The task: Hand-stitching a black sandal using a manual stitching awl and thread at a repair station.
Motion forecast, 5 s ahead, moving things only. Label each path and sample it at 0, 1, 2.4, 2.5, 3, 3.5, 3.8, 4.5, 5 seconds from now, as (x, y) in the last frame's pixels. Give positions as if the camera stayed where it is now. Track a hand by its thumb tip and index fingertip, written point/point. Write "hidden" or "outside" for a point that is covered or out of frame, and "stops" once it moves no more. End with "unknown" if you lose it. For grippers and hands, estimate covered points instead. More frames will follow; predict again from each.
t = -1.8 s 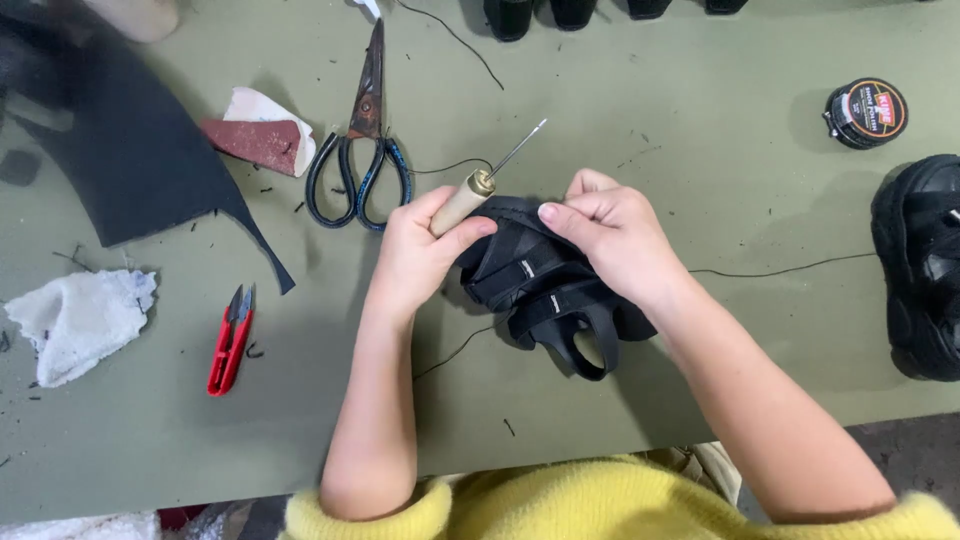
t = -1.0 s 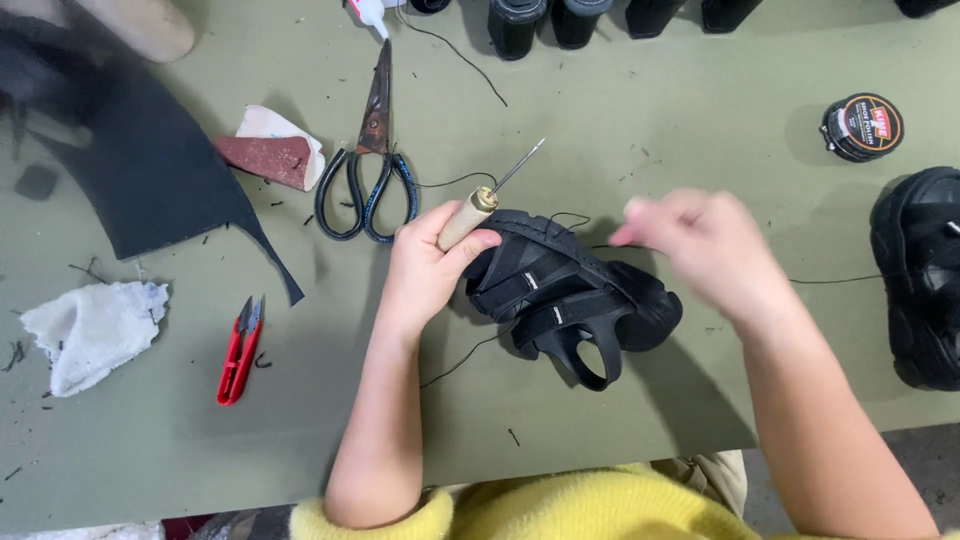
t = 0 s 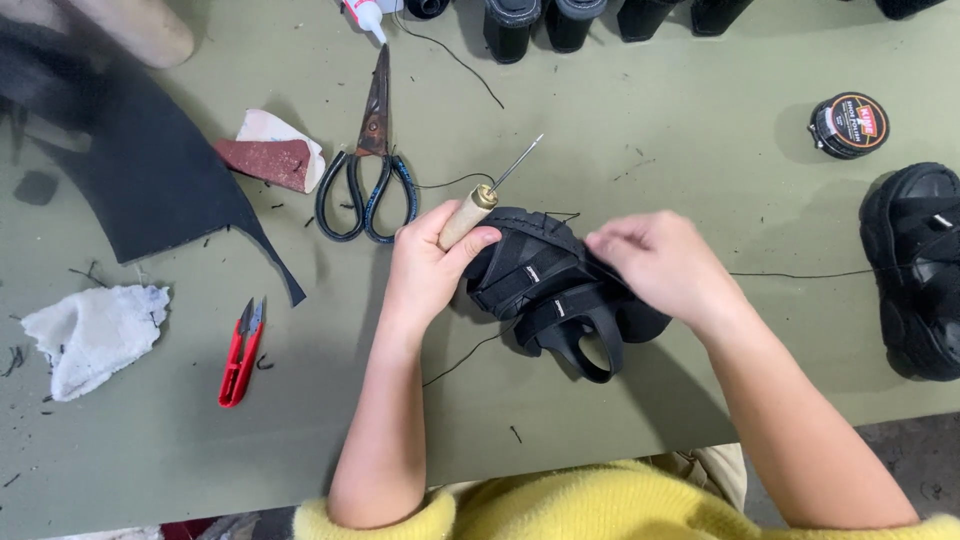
black strappy sandal: (558, 291) (556, 290) (597, 322) (592, 311) (582, 297) (577, 293) (575, 291) (587, 295) (596, 299)
wooden-handled stitching awl: (483, 198) (480, 197) (508, 269) (500, 266) (501, 229) (505, 222) (504, 219) (503, 241) (509, 248)
long black stitching thread: (579, 225) (571, 187) (610, 187) (593, 189) (604, 185) (599, 200) (586, 196) (580, 190) (614, 197)
left hand: (491, 237)/(479, 222) (492, 235)/(481, 219) (511, 288)/(520, 252) (513, 289)/(523, 252) (502, 262)/(505, 234) (504, 254)/(509, 225) (503, 250)/(505, 220) (524, 264)/(528, 230) (534, 271)/(541, 237)
right hand: (599, 233)/(584, 246) (568, 203)/(569, 240) (609, 180)/(605, 221) (602, 174)/(601, 215) (613, 174)/(589, 186) (585, 257)/(571, 241) (561, 237)/(565, 233) (603, 223)/(607, 263) (637, 213)/(668, 244)

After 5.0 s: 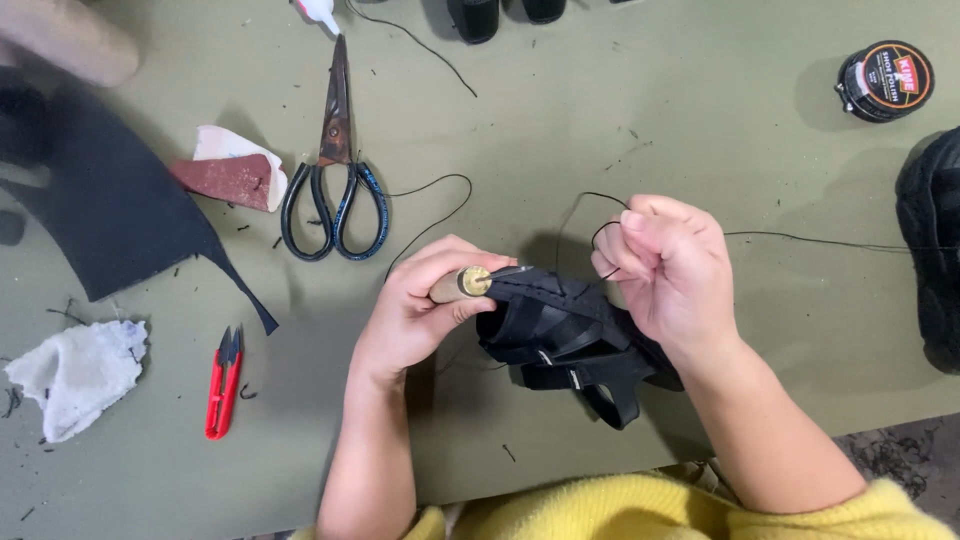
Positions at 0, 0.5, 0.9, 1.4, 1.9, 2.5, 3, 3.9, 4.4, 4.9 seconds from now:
black strappy sandal: (573, 336) (577, 345) (580, 347) (583, 347) (585, 346) (562, 322) (565, 304) (579, 283) (575, 288) (556, 313)
wooden-handled stitching awl: (473, 282) (469, 286) (470, 283) (473, 277) (473, 271) (442, 271) (398, 473) (440, 417) (444, 437) (369, 428)
long black stitching thread: (603, 197) (622, 209) (609, 163) (670, 227) (734, 294) (734, 294) (483, 389) (490, 361) (487, 385) (479, 385)
left hand: (503, 305)/(508, 268) (500, 310)/(503, 271) (491, 306)/(497, 273) (492, 303)/(499, 266) (492, 301)/(496, 266) (463, 311)/(442, 257) (459, 435)/(460, 436) (489, 424)/(488, 427) (489, 443)/(487, 454) (428, 448)/(430, 438)
right hand: (618, 234)/(655, 268) (652, 189)/(623, 203) (726, 138)/(679, 75) unknown

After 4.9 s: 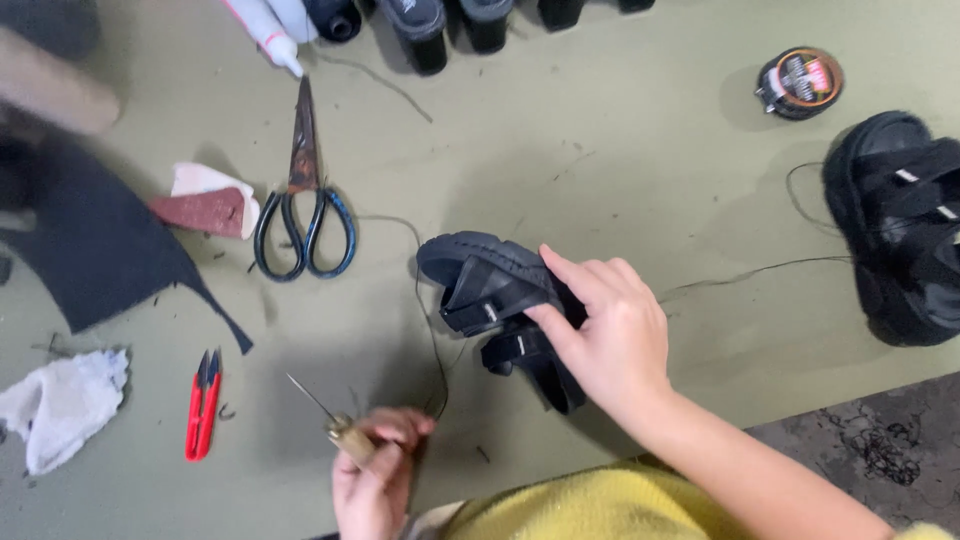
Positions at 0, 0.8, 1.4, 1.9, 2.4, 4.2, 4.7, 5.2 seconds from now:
black strappy sandal: (510, 307) (497, 351) (493, 352) (485, 351) (489, 350) (517, 353) stops
wooden-handled stitching awl: (341, 430) (402, 283) (405, 287) (406, 289) (408, 286) (401, 285) stops
long black stitching thread: (444, 382) (639, 300) (639, 308) (631, 299) (624, 304) hidden hidden (629, 276)
left hand: (399, 447)/(400, 438) (433, 311)/(444, 295) (434, 314)/(439, 297) (429, 315)/(438, 298) (432, 313)/(439, 295) (435, 313)/(439, 293) (437, 314)/(439, 297) (429, 309)/(433, 288)
right hand: (537, 303)/(540, 253) (527, 341)/(521, 313) (535, 316)/(551, 330) (533, 318)/(547, 336) (541, 358)/(567, 370) unknown

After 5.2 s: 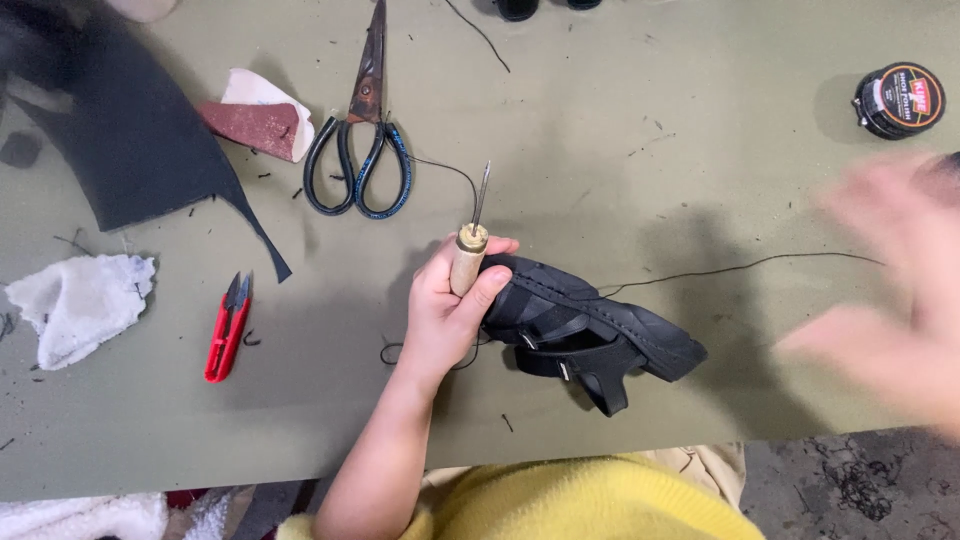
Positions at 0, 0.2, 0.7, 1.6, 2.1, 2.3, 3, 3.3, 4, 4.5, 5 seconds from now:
black strappy sandal: (585, 326) (560, 313) (672, 241) (632, 267) (613, 281) (607, 282) (616, 276) (620, 276) (588, 290) (599, 273) (595, 279)
wooden-handled stitching awl: (471, 240) (425, 242) (487, 247) (361, 357) (405, 341) (331, 349) (510, 335) (509, 320) (428, 348) (455, 282) (368, 290)
long black stitching thread: (720, 270) (720, 270) (531, 313) (449, 312) (492, 317) (512, 316) (530, 330) (537, 325) (484, 287) (506, 286) (468, 304)
left hand: (502, 271)/(506, 250) (462, 254)/(470, 237) (508, 273)/(514, 229) (397, 352)/(384, 332) (473, 343)/(478, 349) (425, 347)/(438, 361) (525, 364)/(513, 309) (539, 346)/(518, 289) (514, 380)/(504, 380) (505, 308)/(506, 334) (414, 311)/(425, 322)
right hand: (815, 379)/(839, 225) (593, 384)/(604, 251) (694, 304)/(711, 244) (658, 339)/(680, 264) (627, 348)/(648, 268) (621, 348)/(641, 262) (632, 339)/(657, 259) (639, 342)/(671, 263) (611, 342)/(631, 262) (639, 306)/(649, 238) (633, 320)/(641, 240)

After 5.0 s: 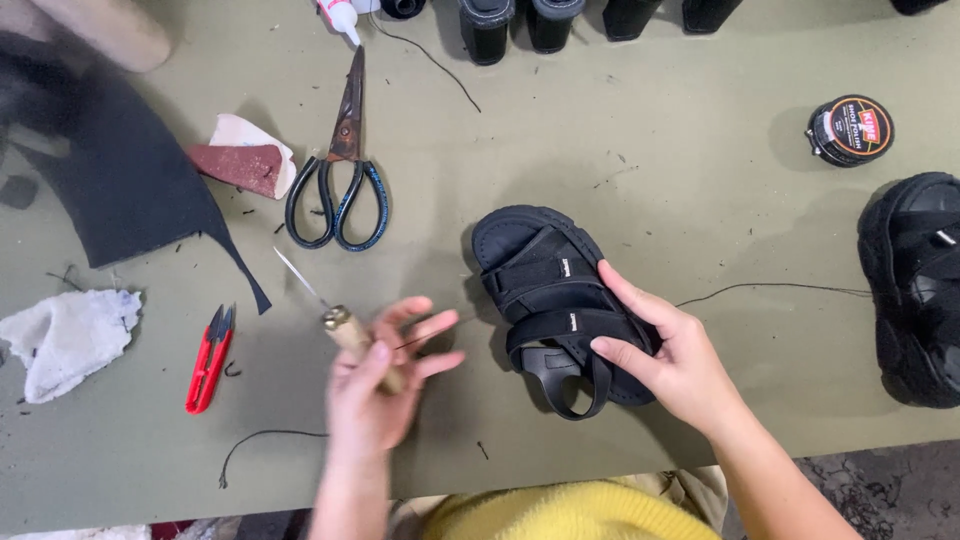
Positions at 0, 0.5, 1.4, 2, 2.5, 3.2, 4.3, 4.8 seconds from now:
black strappy sandal: (561, 306) (479, 387) (503, 389) (503, 390) (503, 394) (500, 393) (507, 364) (505, 364)
wooden-handled stitching awl: (339, 321) (318, 334) (362, 309) (367, 304) (353, 311) (357, 309) (351, 296) (329, 291)
long black stitching thread: (435, 333) (693, 351) (695, 349) (691, 351) (598, 330) (632, 336) (638, 326) (686, 304)
left hand: (384, 340)/(396, 351) (375, 343)/(361, 288) (410, 313)/(410, 291) (411, 307)/(411, 290) (409, 315)/(410, 297) (404, 315)/(409, 300) (403, 305)/(400, 279) (386, 301)/(386, 279)
right hand: (598, 345)/(604, 268) (533, 424)/(529, 308) (591, 370)/(590, 380) (568, 351)/(563, 322) (607, 334)/(603, 342) (642, 331)/(644, 314) (660, 327)/(666, 318) (807, 314)/(823, 296)

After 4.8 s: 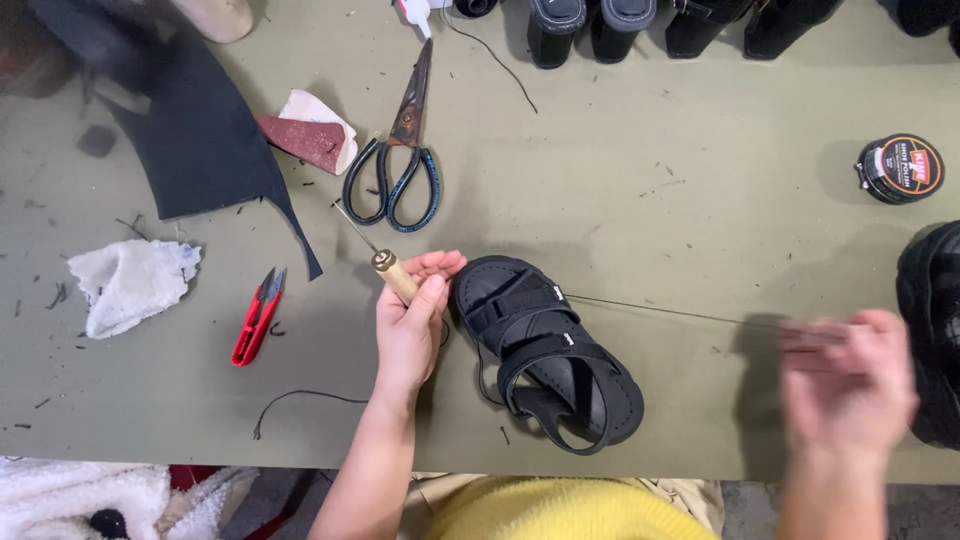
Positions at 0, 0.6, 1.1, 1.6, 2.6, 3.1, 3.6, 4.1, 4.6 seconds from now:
wooden-handled stitching awl: (386, 262) (384, 258) (386, 260) (379, 259) (391, 257) (402, 288) (446, 380) (464, 402) (459, 402)
long black stitching thread: (720, 318) (714, 265) stops
left hand: (438, 278)/(439, 257) (435, 275)/(437, 254) (436, 279)/(439, 257) (435, 276)/(437, 252) (445, 278)/(449, 255) (440, 292)/(439, 271) (433, 403)/(425, 385) (456, 428)/(437, 412) (453, 428)/(441, 391)
right hand: (846, 338)/(863, 322) (743, 347)/(735, 326) (678, 328)/(665, 335) (706, 294)/(693, 341) (541, 472)/(535, 358) (574, 473)/(543, 368) (550, 439)/(542, 392) (556, 424)/(543, 394) (553, 413)/(550, 404)

